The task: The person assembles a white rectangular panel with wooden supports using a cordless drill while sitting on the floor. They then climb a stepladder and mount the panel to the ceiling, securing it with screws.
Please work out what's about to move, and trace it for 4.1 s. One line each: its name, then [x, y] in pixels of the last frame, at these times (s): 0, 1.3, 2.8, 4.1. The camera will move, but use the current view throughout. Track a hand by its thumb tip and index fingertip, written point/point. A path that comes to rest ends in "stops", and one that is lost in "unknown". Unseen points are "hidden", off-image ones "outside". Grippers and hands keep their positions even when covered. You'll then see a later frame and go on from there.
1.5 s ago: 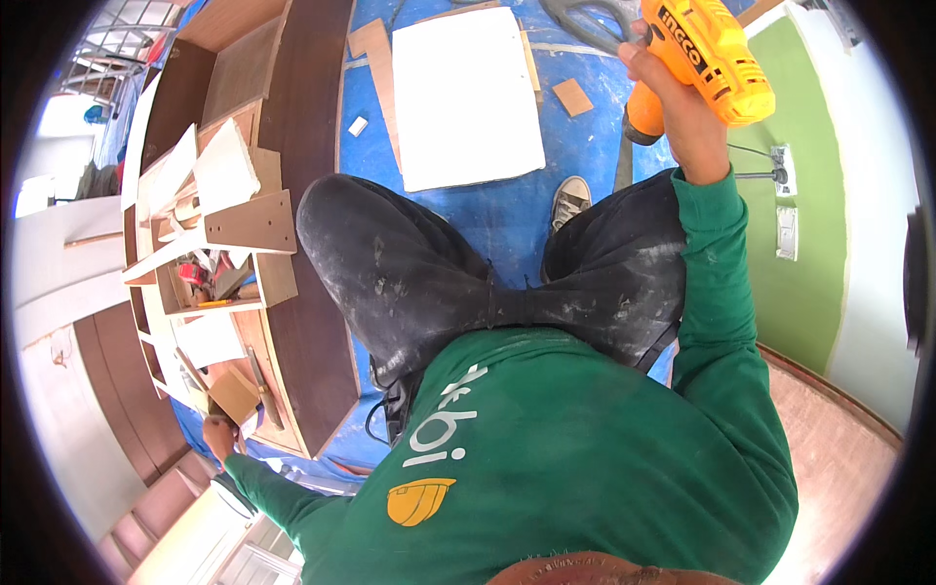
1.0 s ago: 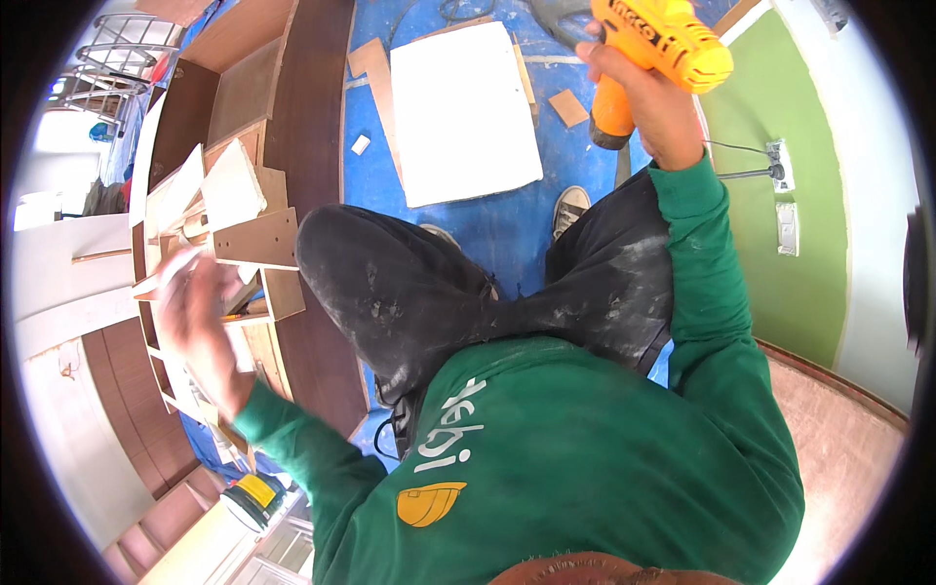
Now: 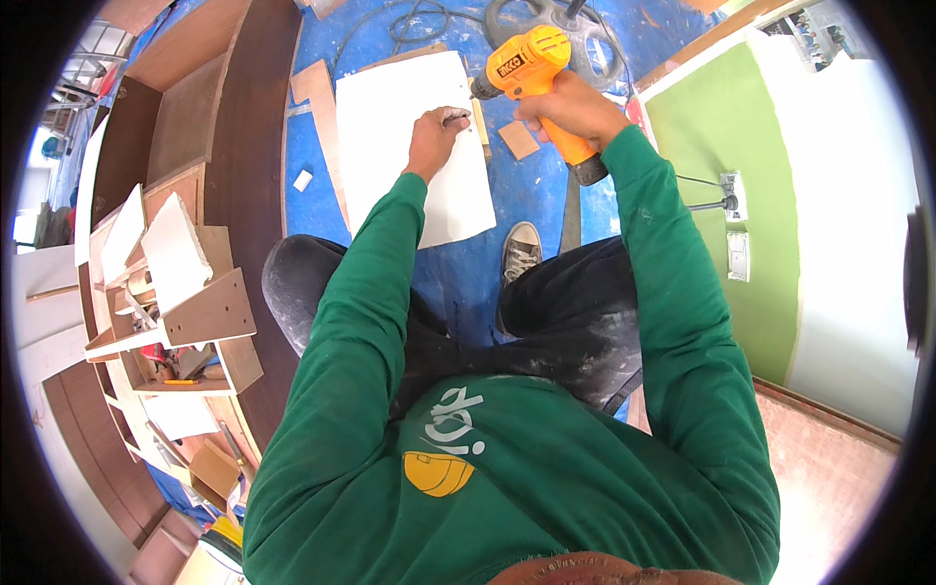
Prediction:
yellow cordless drill: [540, 88] [516, 95] stops
small dark screw: [458, 116] [463, 119] [473, 115] [479, 118]
left hand: [465, 122]/[465, 116] [474, 122]/[467, 121] [482, 125]/[472, 121] [479, 147]/[460, 102]
right hand: [522, 116]/[522, 111] [510, 123]/[512, 118] [514, 115]/[519, 115] [511, 106]/[511, 92]

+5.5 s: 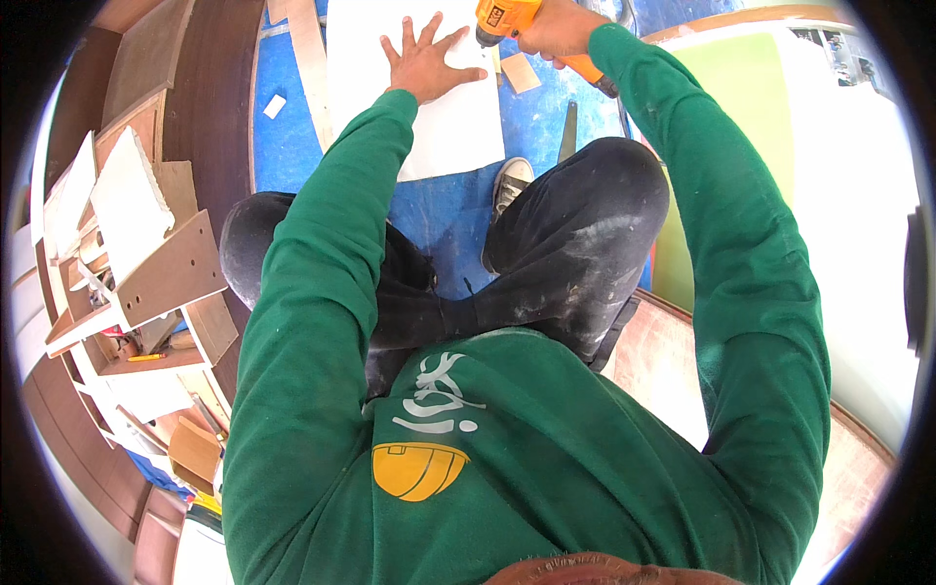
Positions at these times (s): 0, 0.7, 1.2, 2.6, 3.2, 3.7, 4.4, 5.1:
yellow cordless drill: [518, 23] [506, 22] [562, 13] [557, 30] [539, 144] [542, 158] stops
white rectangular panel with wooden batten: [417, 85] [417, 85] [417, 85] [452, 63] [446, 55] [424, 55] [441, 85] [387, 111]
open plywood box frame: [496, 63] [496, 63] [496, 63] [496, 63] [496, 63] [444, 49] [478, 44] [466, 63]
right hand: [524, 41]/[524, 37] [522, 44]/[525, 38] [545, 41]/[548, 27] [544, 48]/[543, 46] [556, 164]/[565, 143] [449, 124]/[445, 106] [482, 109]/[480, 99] [481, 104]/[473, 89]

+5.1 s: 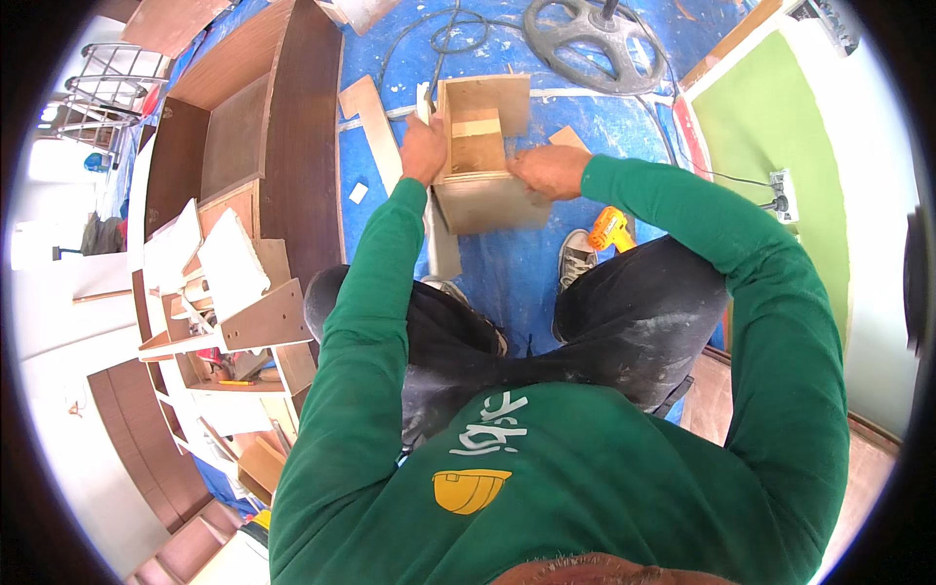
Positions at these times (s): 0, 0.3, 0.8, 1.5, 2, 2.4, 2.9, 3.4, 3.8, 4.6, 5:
white rectangular panel with wooden batten: [436, 205] [434, 201] [424, 180] [417, 123] [445, 128] [457, 168] [491, 197] [502, 191] [513, 203] [524, 210] [503, 215]
open plywood box frame: [487, 158] [469, 161] [463, 206] [462, 231] [498, 195] [509, 200] [537, 197] [553, 182] [575, 179] [596, 151] [602, 113]
left hand: [438, 111]/[413, 113] [418, 120]/[398, 119] [418, 121]/[407, 111] [412, 128]/[405, 116] [449, 119]/[433, 104] [457, 120]/[445, 107] [467, 132]/[451, 135] [477, 123]/[456, 128] [508, 155]/[499, 126] [489, 191]/[492, 162] [484, 191]/[490, 156]
right hand: [531, 185]/[523, 171] [516, 168]/[512, 157] [489, 139]/[499, 138] [484, 203]/[495, 183] [540, 230]/[530, 202] [551, 203]/[547, 171] [570, 96]/[577, 103] [582, 78]/[582, 87] [595, 77]/[595, 87] [559, 50]/[562, 53] [614, 231]/[620, 211]

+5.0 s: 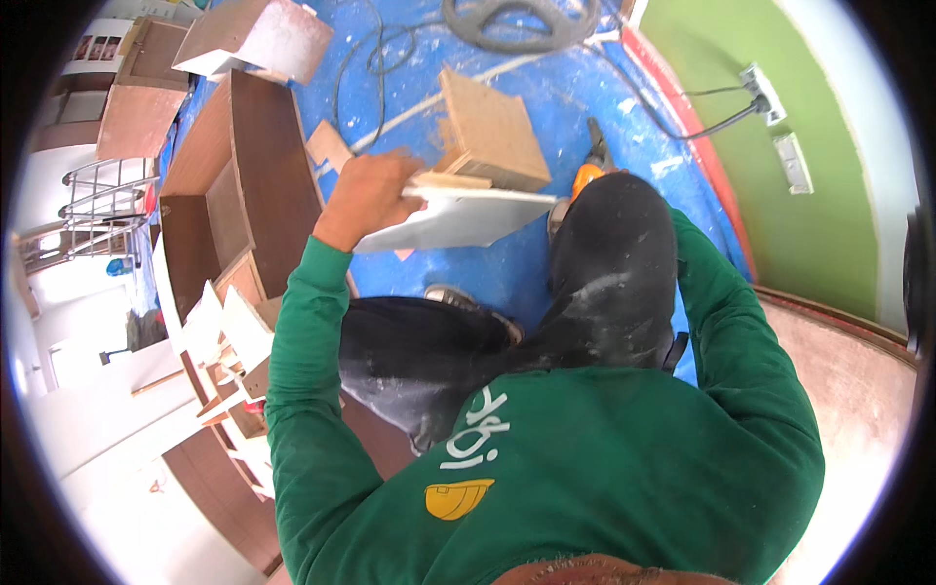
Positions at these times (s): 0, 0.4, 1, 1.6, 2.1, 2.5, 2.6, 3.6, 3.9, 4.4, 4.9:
yellow cordless drill: [589, 173] [611, 166] [809, 196] [559, 189] [559, 187] [553, 186] stops
white rectangular panel with wooden batten: [456, 216] [487, 179] [504, 156] [482, 169] stops
left hand: [421, 203]/[417, 169] [453, 163]/[434, 136] [470, 123]/[449, 97] [487, 123]/[463, 98] [487, 126]/[463, 103] [484, 129]/[462, 106] [484, 129]/[461, 105] [482, 143]/[465, 100] [484, 142]/[467, 100] [482, 140]/[465, 96] [482, 139]/[468, 89]
right hand: [598, 188]/[601, 165] [619, 181]/[631, 164] [729, 156]/[719, 132] [526, 184]/[531, 179] [533, 166]/[533, 170] [519, 179]/[522, 179] [517, 180]/[522, 179] [508, 186]/[512, 185] stops

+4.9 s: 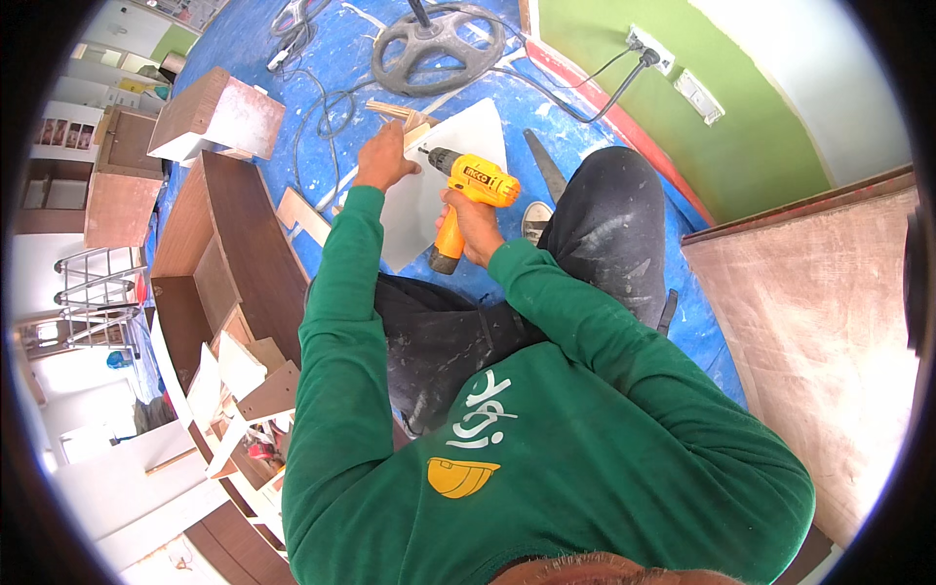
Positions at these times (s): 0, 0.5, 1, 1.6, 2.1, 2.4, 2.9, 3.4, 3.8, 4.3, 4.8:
yellow cordless drill: [469, 189] [469, 194] [471, 195] [475, 203] [467, 203] [469, 203] [472, 205] [468, 205] [469, 206] [484, 196] [452, 99]
white rectangular panel with wooden batten: [421, 193] [424, 193] [424, 196] [434, 199] [433, 195] [436, 195] [439, 193] [439, 196] [438, 195] [447, 189] [441, 205]
left hand: [417, 169]/[397, 130] [419, 166]/[400, 134] [420, 169]/[400, 140] [428, 184]/[403, 155] [425, 184]/[405, 159] [424, 183]/[405, 162] [426, 181]/[407, 157] [425, 181]/[407, 158] [425, 181]/[408, 158] [426, 185]/[409, 158] [404, 228]/[383, 210]
right hand: [444, 192]/[447, 193] [443, 197]/[446, 199] [444, 198]/[447, 200] [447, 207]/[451, 208] [443, 209]/[447, 209] [447, 205]/[452, 203] [445, 213]/[448, 212] [443, 217]/[445, 214] [443, 218]/[446, 214] [452, 203]/[456, 201] [416, 136]/[421, 127]

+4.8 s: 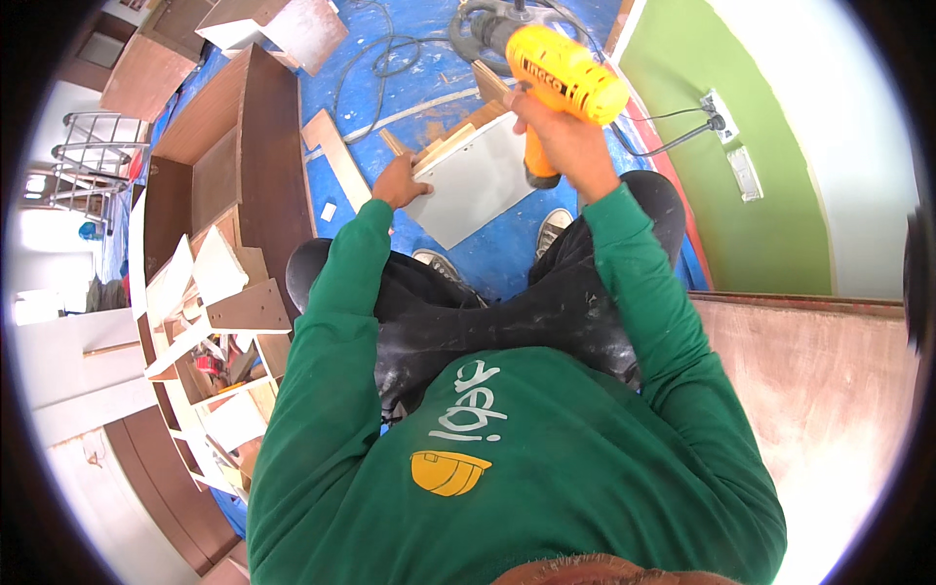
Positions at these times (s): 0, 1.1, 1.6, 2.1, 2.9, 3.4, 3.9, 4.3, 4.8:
yellow cordless drill: [556, 82] [580, 73] [592, 76] [580, 75] [544, 61] [525, 55] [613, 98] [628, 98] [526, 151]
left hand: [430, 187]/[414, 163] [441, 197]/[440, 199] [435, 194]/[434, 192] [433, 191]/[429, 183] outside [260, 493]/[256, 492] [249, 489]/[249, 493] [239, 365]/[244, 356] [415, 170]/[421, 169]
right hand: [510, 100]/[513, 95] [538, 68]/[545, 64] [549, 68]/[555, 66] [543, 68]/[546, 63] [507, 55]/[504, 50] [496, 56]/[492, 53] [576, 89]/[579, 81] [593, 78]/[587, 73] [500, 182]/[501, 169]

